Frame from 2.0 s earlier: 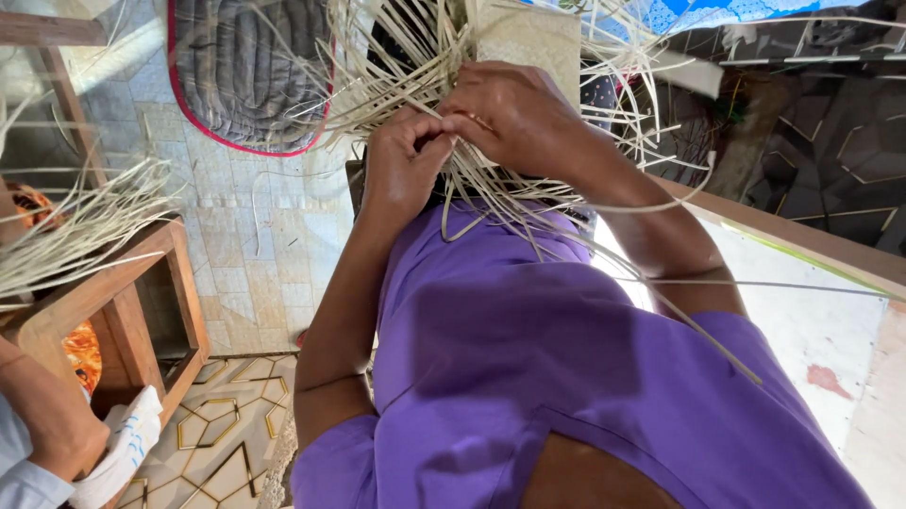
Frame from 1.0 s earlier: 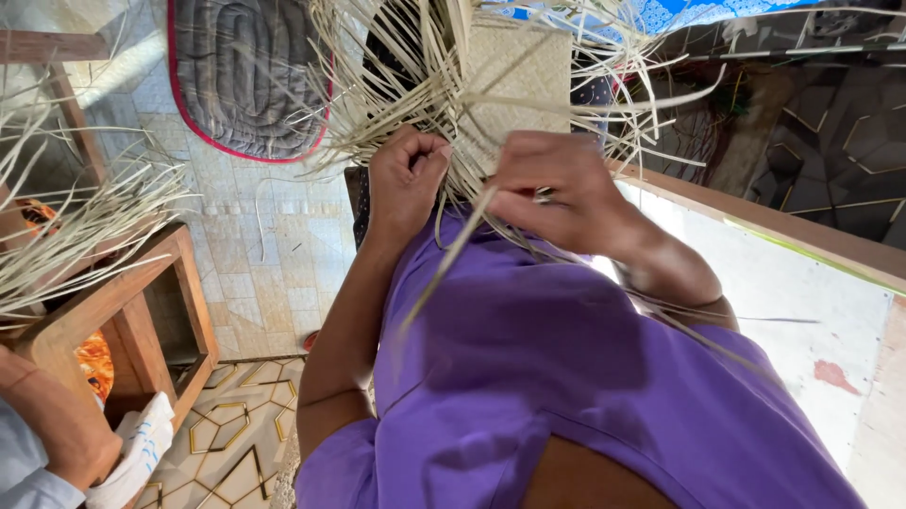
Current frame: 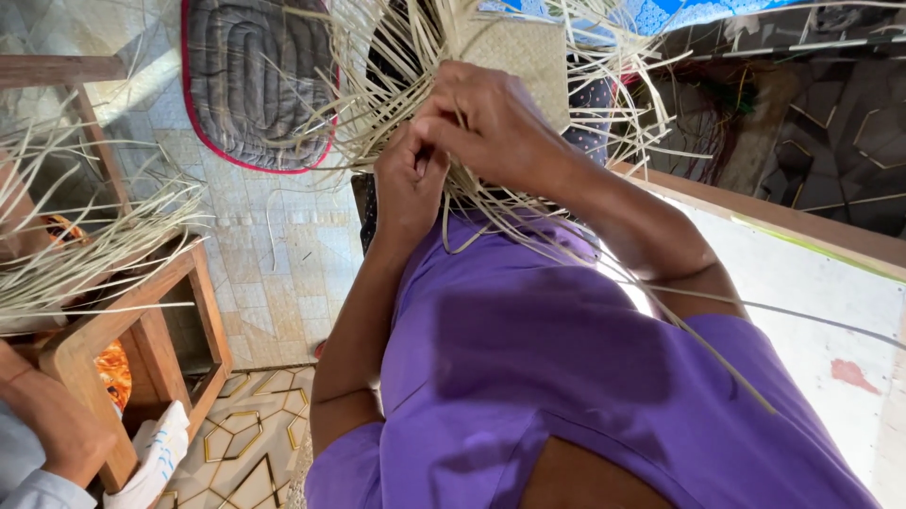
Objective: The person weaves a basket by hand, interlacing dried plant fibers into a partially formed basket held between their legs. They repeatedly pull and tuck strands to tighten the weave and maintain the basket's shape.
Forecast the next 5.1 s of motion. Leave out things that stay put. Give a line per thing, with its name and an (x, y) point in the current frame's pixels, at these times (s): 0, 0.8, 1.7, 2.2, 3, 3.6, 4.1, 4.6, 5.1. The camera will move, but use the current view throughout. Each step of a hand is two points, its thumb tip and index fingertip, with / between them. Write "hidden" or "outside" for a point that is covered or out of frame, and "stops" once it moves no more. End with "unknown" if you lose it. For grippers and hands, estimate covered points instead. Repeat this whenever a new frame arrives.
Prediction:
partially woven straw basket: (495, 89) (495, 92) (512, 97) (494, 90) (486, 88) (487, 95) (484, 94) (482, 99) (488, 93)
left hand: (446, 144)/(439, 162) (446, 135)/(446, 154) (463, 142)/(462, 151) (444, 131)/(444, 140) (435, 129)/(435, 142) (444, 130)/(445, 143) (420, 107)/(429, 154) (452, 131)/(431, 155) (448, 126)/(436, 123)
right hand: (418, 124)/(430, 144) (459, 172)/(477, 178) (471, 125)/(492, 155) (455, 129)/(476, 147) (429, 107)/(432, 99) (703, 257)/(729, 285) (439, 225)/(450, 223) unknown

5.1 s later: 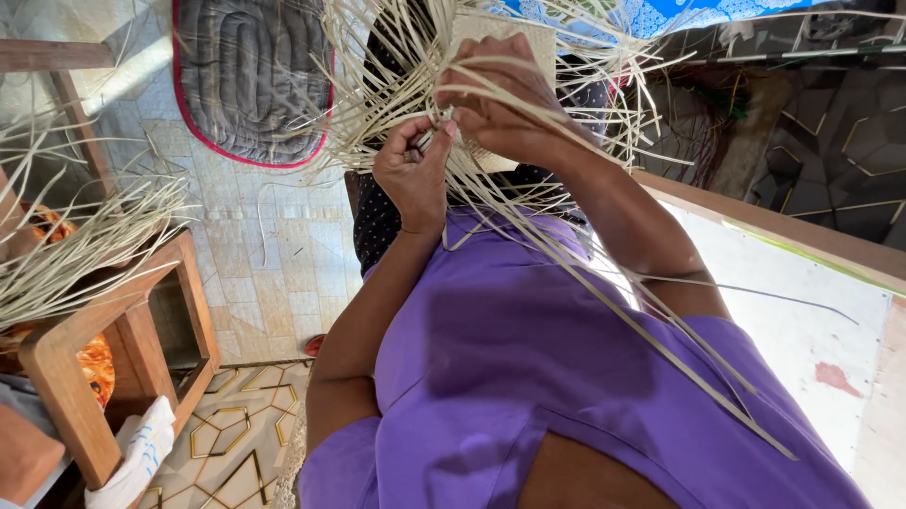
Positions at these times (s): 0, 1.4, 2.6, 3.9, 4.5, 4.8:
partially woven straw basket: (488, 91) (509, 97) (486, 100) (491, 107) (496, 114) (497, 118)
left hand: (447, 124)/(435, 120) (438, 113)/(457, 110) (421, 123)/(422, 133) (432, 154)/(436, 163) (444, 163)/(451, 167) (447, 168)/(451, 170)
right hand: (462, 107)/(442, 108) (353, 281)/(357, 277) (521, 158)/(538, 45) (439, 147)/(428, 138) (455, 183)/(477, 197) (467, 197)/(498, 212)

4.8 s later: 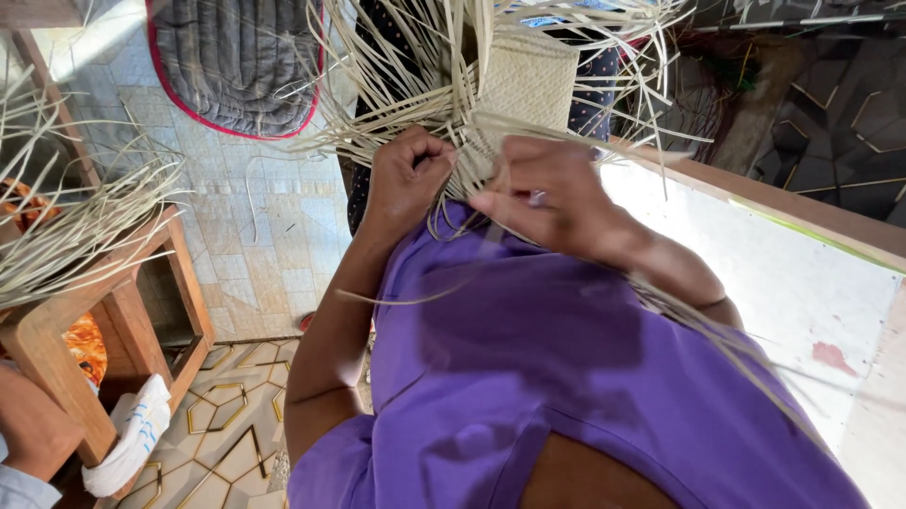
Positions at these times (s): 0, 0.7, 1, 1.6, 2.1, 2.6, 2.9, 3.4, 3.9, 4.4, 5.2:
partially woven straw basket: (508, 102) (508, 89) (504, 90) (501, 87) (502, 85) (509, 96) stops
left hand: (451, 154)/(455, 156) (451, 136)/(450, 150) (457, 130)/(449, 142) (448, 128)/(447, 129) (448, 130)/(448, 146) (456, 127)/(460, 143) (465, 131)/(462, 144) (460, 124)/(454, 135) (460, 122)/(457, 132) (457, 124)/(453, 145) (460, 117)/(463, 128)
right hand: (476, 192)/(509, 208) (449, 117)/(456, 140) (447, 127)/(451, 117) (452, 123)/(446, 107) (441, 126)/(447, 124) (500, 158)/(527, 177) (480, 158)/(491, 166) (455, 123)/(457, 106) (470, 117)/(476, 111) (459, 101)/(456, 98) (838, 373)/(798, 351)

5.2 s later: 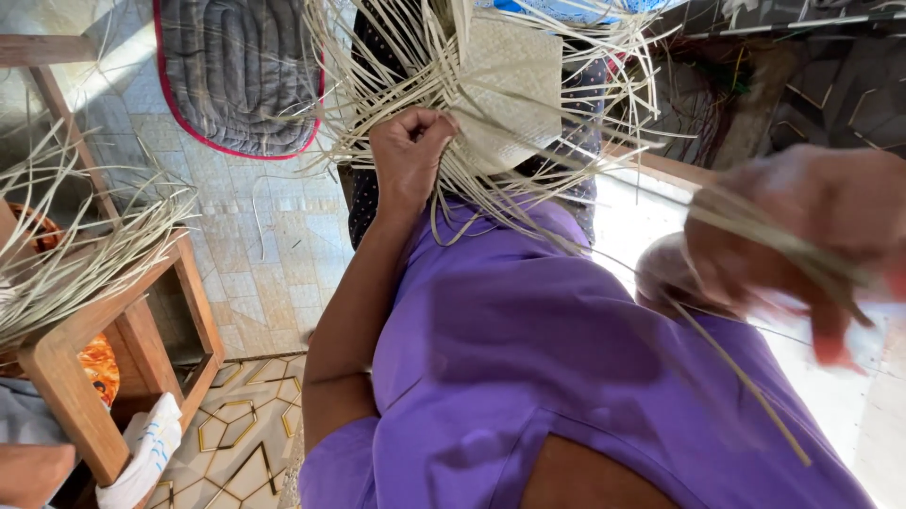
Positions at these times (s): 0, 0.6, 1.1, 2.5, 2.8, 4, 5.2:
partially woven straw basket: (494, 93) (483, 94) (484, 97) (485, 93) (480, 96) (465, 104) (475, 111)
left hand: (450, 121)/(454, 131) (443, 114)/(428, 150) (449, 120)/(437, 113) (410, 132)/(424, 145) (356, 144)/(395, 178) (417, 148)/(415, 160) (424, 164)/(427, 162)
right hand: (818, 341)/(780, 323) (454, 187)/(477, 198) (459, 116)/(442, 107) (440, 163)/(454, 166) (511, 109)/(551, 6) (489, 163)/(514, 36) (435, 184)/(442, 187)

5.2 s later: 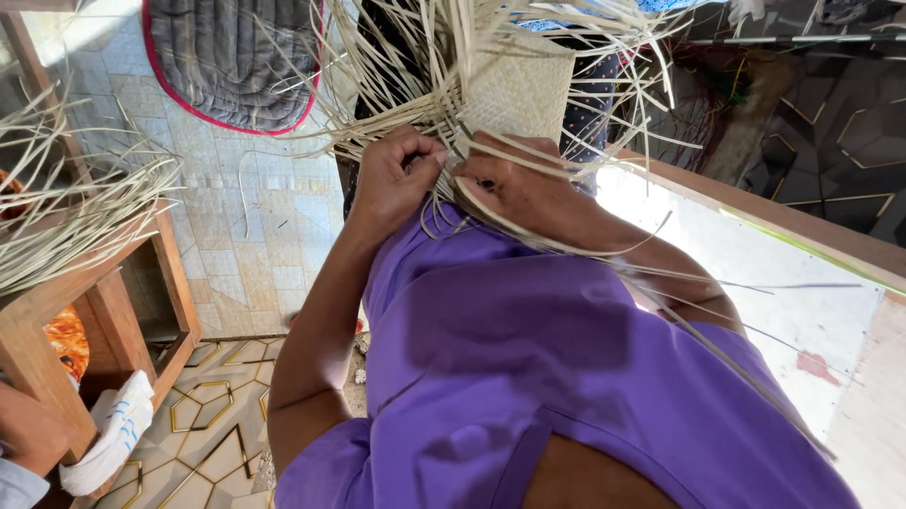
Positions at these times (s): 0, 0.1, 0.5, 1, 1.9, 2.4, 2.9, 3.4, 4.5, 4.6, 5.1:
partially woven straw basket: (503, 107) (508, 95) (522, 99) (524, 103) (524, 103) (519, 101) (521, 98) (520, 103) stops
left hand: (443, 159)/(446, 156) (451, 145)/(459, 145) (470, 137)/(477, 141) (471, 139)/(476, 147) (474, 134)/(478, 140) (467, 126)/(465, 142) (476, 126)/(469, 142) (473, 127)/(466, 145) (473, 121)/(472, 129) (469, 125)/(468, 128) (474, 124)/(472, 143)
right hand: (457, 181)/(464, 185) (486, 213)/(485, 213) (497, 164)/(500, 163) (501, 159)/(493, 146) (462, 109)/(465, 126) (468, 107)/(469, 111) (483, 174)/(498, 175) (494, 152)/(501, 162) (475, 103)/(465, 105) (468, 94)/(460, 93) (509, 166)/(530, 163)

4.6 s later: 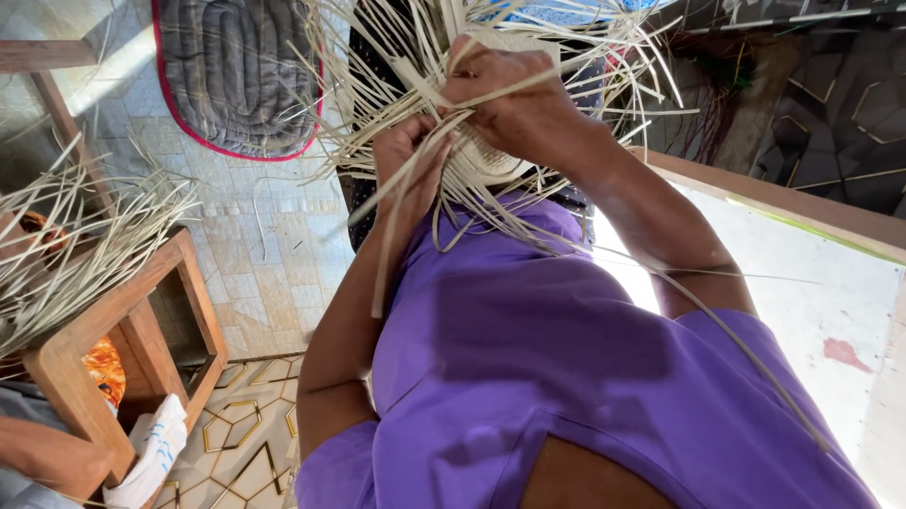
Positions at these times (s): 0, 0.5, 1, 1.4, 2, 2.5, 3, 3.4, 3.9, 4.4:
left hand: (454, 130)/(453, 133) (459, 128)/(458, 147) (434, 110)/(441, 139) (460, 130)/(447, 151) (451, 132)/(446, 149) (450, 129)/(434, 126) (450, 124)/(443, 122) (472, 109)/(462, 118) (458, 124)/(465, 125) (387, 127)/(400, 127)
right hand: (449, 100)/(441, 99) (490, 165)/(510, 160) (527, 212)/(479, 231) (434, 70)/(434, 77) (461, 116)/(458, 116) (461, 119)/(442, 125) (448, 124)/(454, 120) (334, 234)/(341, 234) (332, 307)/(350, 310) (545, 127)/(577, 39)

